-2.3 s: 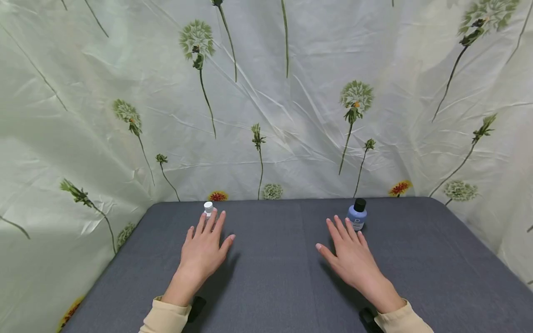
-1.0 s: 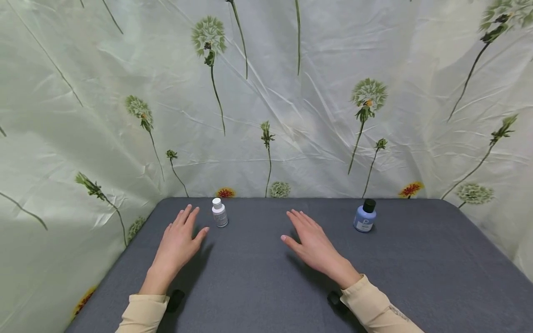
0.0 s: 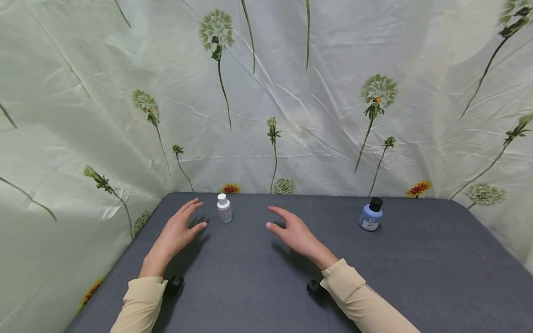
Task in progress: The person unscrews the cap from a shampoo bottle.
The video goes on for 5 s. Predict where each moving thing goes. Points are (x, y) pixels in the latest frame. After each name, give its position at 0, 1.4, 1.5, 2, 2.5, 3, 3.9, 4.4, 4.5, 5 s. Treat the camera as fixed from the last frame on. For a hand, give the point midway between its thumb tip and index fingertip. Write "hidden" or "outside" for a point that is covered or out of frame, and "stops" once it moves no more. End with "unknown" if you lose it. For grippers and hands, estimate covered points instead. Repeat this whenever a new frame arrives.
left hand: (200, 216) (205, 212) (206, 211) (210, 210) (216, 202) (220, 199) stops
right hand: (264, 217) (246, 211) (243, 211) (239, 211) (230, 210) (223, 210) stops

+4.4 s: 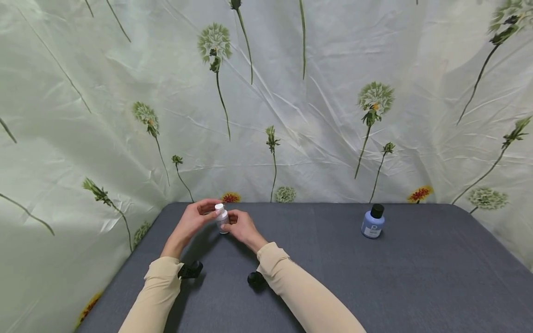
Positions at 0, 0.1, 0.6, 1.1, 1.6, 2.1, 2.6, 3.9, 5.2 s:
small white shampoo bottle: (222, 221) (222, 221) (224, 221) (230, 220) (238, 221) (247, 223) (258, 221) (284, 223) (303, 229)
white bottle cap: (219, 208) (219, 208) (221, 206) (228, 205) (234, 206) (245, 207) (255, 205) (282, 206) (302, 212)
left hand: (218, 208) (219, 207) (221, 206) (227, 205) (235, 206) (245, 207) (255, 206) (282, 207) (303, 212)
right hand: (219, 221) (219, 221) (220, 221) (226, 220) (234, 222) (243, 221) (253, 220) (280, 221) (299, 228)

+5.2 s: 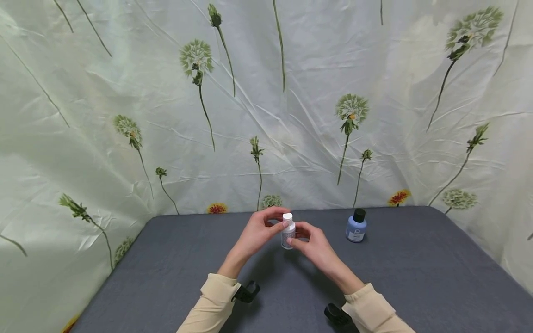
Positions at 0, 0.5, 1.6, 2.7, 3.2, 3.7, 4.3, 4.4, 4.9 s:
small white shampoo bottle: (288, 235) (292, 239) (299, 254) (297, 259) stops
white bottle cap: (287, 218) (291, 222) (298, 235) (294, 240) (293, 242) stops
left hand: (288, 218) (292, 222) (299, 236) (300, 240) (297, 243) stops
right hand: (284, 234) (290, 238) (296, 252) (292, 256) stops

